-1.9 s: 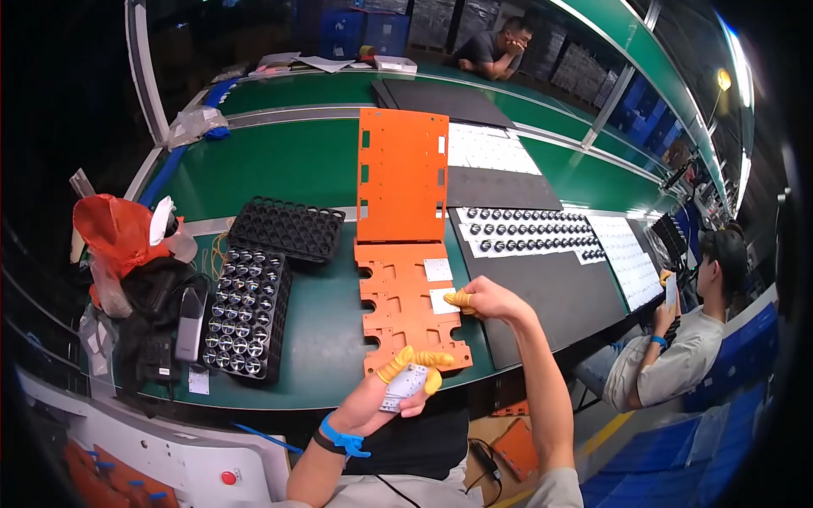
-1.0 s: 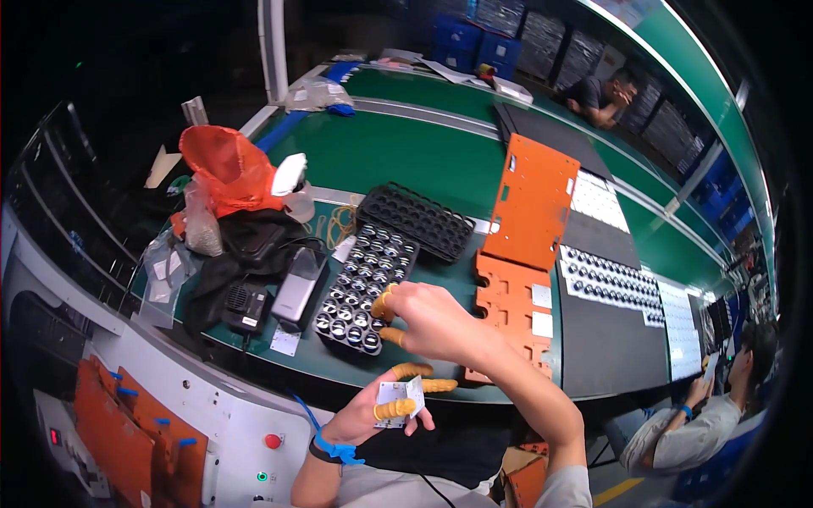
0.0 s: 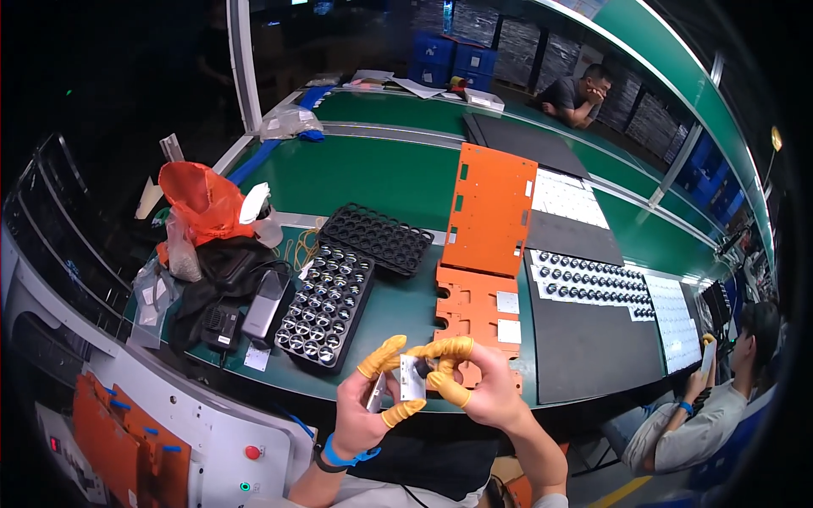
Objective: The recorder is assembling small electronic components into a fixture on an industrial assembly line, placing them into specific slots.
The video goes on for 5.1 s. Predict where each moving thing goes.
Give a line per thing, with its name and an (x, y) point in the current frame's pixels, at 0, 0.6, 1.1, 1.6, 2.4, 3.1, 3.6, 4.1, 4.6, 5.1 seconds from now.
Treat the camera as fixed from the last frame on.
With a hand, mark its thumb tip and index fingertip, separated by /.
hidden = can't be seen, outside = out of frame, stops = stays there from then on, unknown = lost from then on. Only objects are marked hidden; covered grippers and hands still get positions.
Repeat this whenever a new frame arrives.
small white circuit board: (412, 378) (427, 378) (436, 389) (519, 364) (514, 363) stops
small white circuit board: hidden hidden hidden (410, 381) (394, 379) (412, 380) (426, 381) (446, 392) (453, 400) (446, 377)
round black lens component: (426, 368) (434, 369) (444, 381) hidden hidden hidden hidden hidden hidden hidden
round black lens component: hidden hidden hidden hidden hidden hidden (458, 363) (470, 386) (462, 392) (450, 369)
left hand: (423, 402)/(403, 346) (441, 396)/(422, 353) (393, 375)/(441, 375) (400, 351)/(444, 356) (381, 356)/(413, 351) (378, 376)/(392, 360) (413, 381)/(436, 355) (452, 417)/(441, 361) (463, 412)/(449, 379) (451, 388)/(432, 356)
right hand: (429, 380)/(422, 359) (437, 378)/(439, 354) (446, 396)/(448, 363) (522, 361)/(525, 372) (456, 331)/(470, 327) (333, 361)/(339, 347) (458, 372)/(465, 355) (472, 396)/(476, 370) (461, 393)/(466, 381) (460, 394)/(461, 367)

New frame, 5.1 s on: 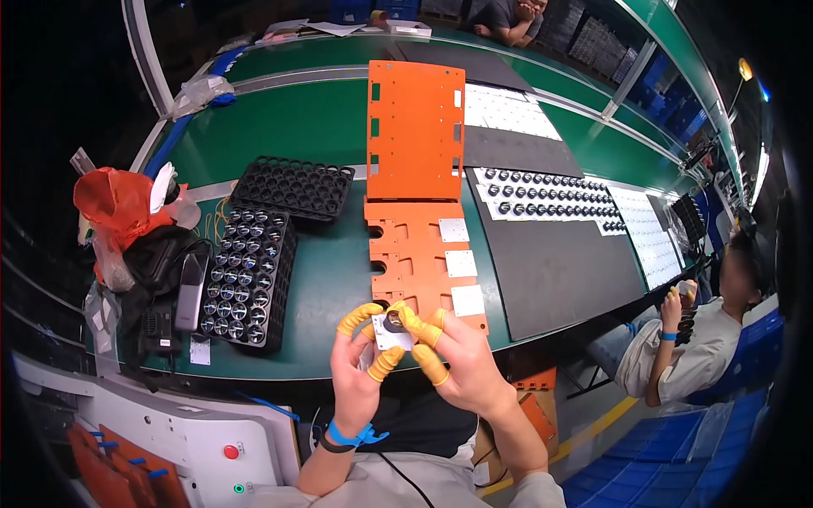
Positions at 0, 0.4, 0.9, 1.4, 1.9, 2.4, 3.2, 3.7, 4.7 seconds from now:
small white circuit board: (391, 333) (393, 329) (414, 358) (421, 362) (420, 340) (450, 346) (366, 229) (376, 233) (380, 232)
round black lens component: (394, 323) (397, 320) (419, 347) (427, 352) (424, 332) (442, 339) hidden hidden hidden
left hand: (400, 346)/(372, 310) (408, 343)/(378, 302) (428, 373)/(399, 331) (432, 377)/(412, 339) (437, 355)/(404, 309) (448, 352)/(434, 329) (353, 233)/(343, 233) (371, 229)/(355, 240) (340, 320)/(373, 305)
right hand: (412, 350)/(406, 319) (417, 356)/(409, 316) (427, 364)/(432, 338) (428, 362)/(439, 346) (420, 351)/(434, 317) (439, 353)/(445, 325) (485, 332)/(479, 314) (461, 329)/(452, 311) (359, 376)/(349, 339)

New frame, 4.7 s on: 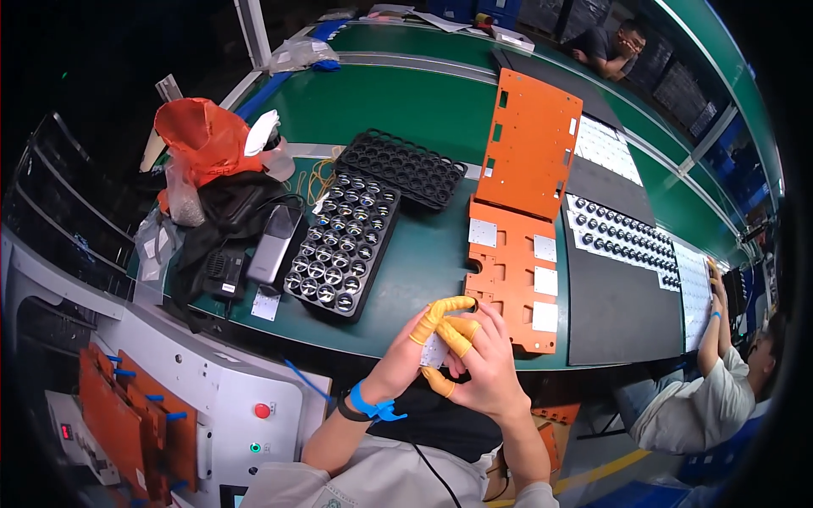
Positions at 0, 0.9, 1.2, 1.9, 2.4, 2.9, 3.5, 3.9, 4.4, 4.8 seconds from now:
small white circuit board: (432, 351) (425, 318) (425, 317) (430, 312) (422, 309) (402, 307) (377, 290) (405, 302) (444, 335) (478, 358)
small white circuit board: hidden (396, 347) (396, 347) hidden hidden hidden hidden hidden hidden (442, 365)
round black lens component: hidden hidden hidden (425, 218) (481, 298) (483, 292) (494, 308) (503, 322) (514, 338) (500, 360)
left hand: (435, 308)/(465, 301) (406, 316)/(441, 312) (405, 312)/(442, 312) (417, 315)/(438, 301) (419, 316)/(422, 293) (398, 310)/(405, 289) (387, 312)/(391, 283) (406, 316)/(415, 279) (455, 356)/(433, 299) (491, 385)/(476, 325)
right hand: (433, 366)/(439, 328) (403, 218)/(400, 198) (389, 197)/(381, 175) (424, 234)/(431, 207) (473, 306)/(487, 295) (477, 301)/(491, 289) outside/(344, 480) (329, 452)/(346, 426) (503, 350)/(510, 324) (494, 374)/(503, 339)

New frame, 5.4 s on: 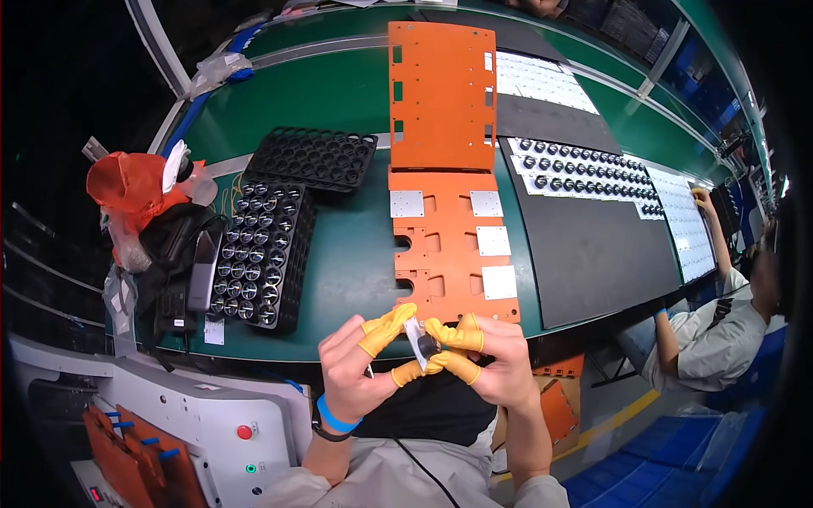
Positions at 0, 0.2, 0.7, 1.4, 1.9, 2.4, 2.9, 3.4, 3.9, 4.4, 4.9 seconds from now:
small white circuit board: (415, 343) (412, 343) (417, 346) (417, 342) (410, 361) (440, 343) (426, 346) (426, 310) (392, 237) (412, 241) (413, 241)
round black lens component: (428, 344) (424, 346) (428, 353) (427, 349) (410, 358) (438, 337) (424, 339) hidden hidden hidden hidden
left hand: (433, 362)/(404, 312) (432, 364)/(403, 315) (439, 370)/(411, 321) (433, 362)/(408, 316) (382, 362)/(418, 326) (432, 377)/(415, 327) (435, 357)/(421, 316) (416, 318)/(400, 303) (380, 232)/(366, 241) (402, 241)/(390, 245) (406, 252)/(395, 242)
right hand: (434, 363)/(430, 331) (438, 361)/(430, 332) (439, 365)/(433, 338) (438, 359)/(430, 332) (417, 382)/(422, 337) (448, 351)/(446, 323) (444, 353)/(437, 327) (436, 334)/(437, 300) outside outside/(306, 497) (311, 213)/(299, 181)

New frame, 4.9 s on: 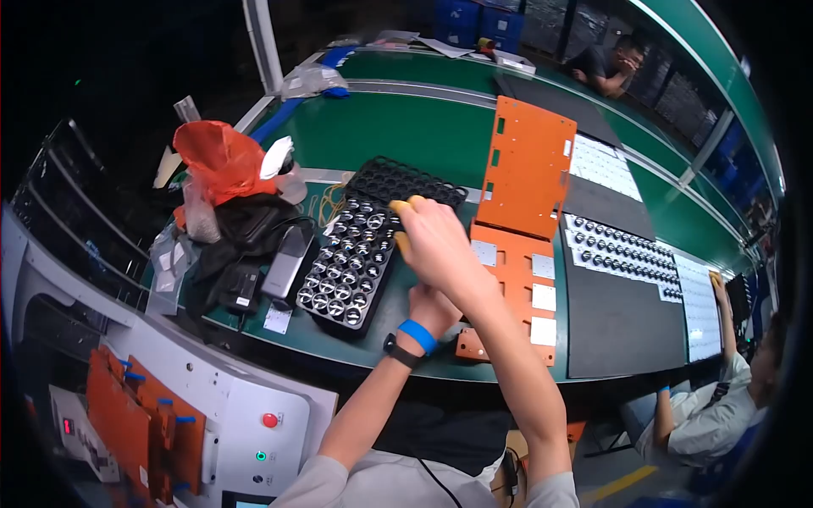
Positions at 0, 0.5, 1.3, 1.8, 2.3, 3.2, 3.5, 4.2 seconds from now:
small white circuit board: hidden hidden hidden hidden (469, 355) (481, 373) (485, 379) (459, 357)
round black lens component: hidden hidden (415, 295) (463, 388) (509, 376) (521, 328) (506, 338) (472, 358)
left hand: (465, 293)/(456, 282) (452, 298)/(440, 280) (452, 300)/(443, 284) (467, 294)/(443, 291) (447, 304)/(491, 299) (494, 390)/(505, 359) (474, 389)/(485, 353) (471, 379)/(457, 326)
right hand: (400, 240)/(397, 210) (373, 230)/(377, 219) (410, 306)/(427, 284) (454, 394)/(472, 379) (487, 379)/(516, 357) (504, 341)/(527, 318) (494, 350)/(514, 324) (471, 375)/(479, 345)

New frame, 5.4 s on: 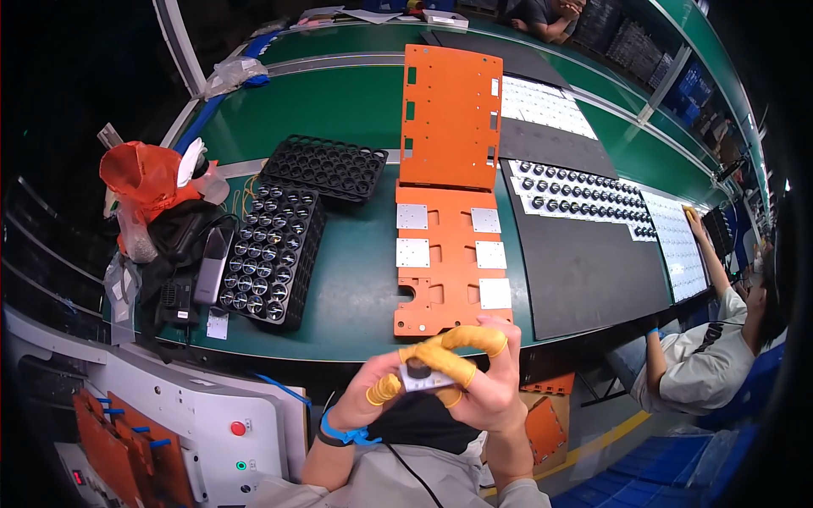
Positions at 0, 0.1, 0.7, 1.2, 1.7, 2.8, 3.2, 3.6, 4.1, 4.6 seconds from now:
orange hinged fixture: (447, 192) (447, 192) (447, 192) (447, 192) (458, 198) (471, 258) (375, 307) hidden hidden hidden
small white circuit board: (424, 377) (426, 362) (396, 297) (415, 292) (416, 295) hidden hidden hidden hidden hidden
left hand: (401, 392)/(432, 335) (428, 395)/(428, 323) (386, 295)/(373, 292) (399, 293)/(390, 298) (402, 291)/(385, 306) (437, 304)/(405, 321) (332, 470)/(297, 439) unknown
right hand: (433, 373)/(429, 346) (438, 367)/(434, 340) (469, 328)/(487, 295) (463, 296)/(474, 269) (494, 168)/(520, 151) (519, 281)/(505, 272) (468, 379)/(452, 308) unknown

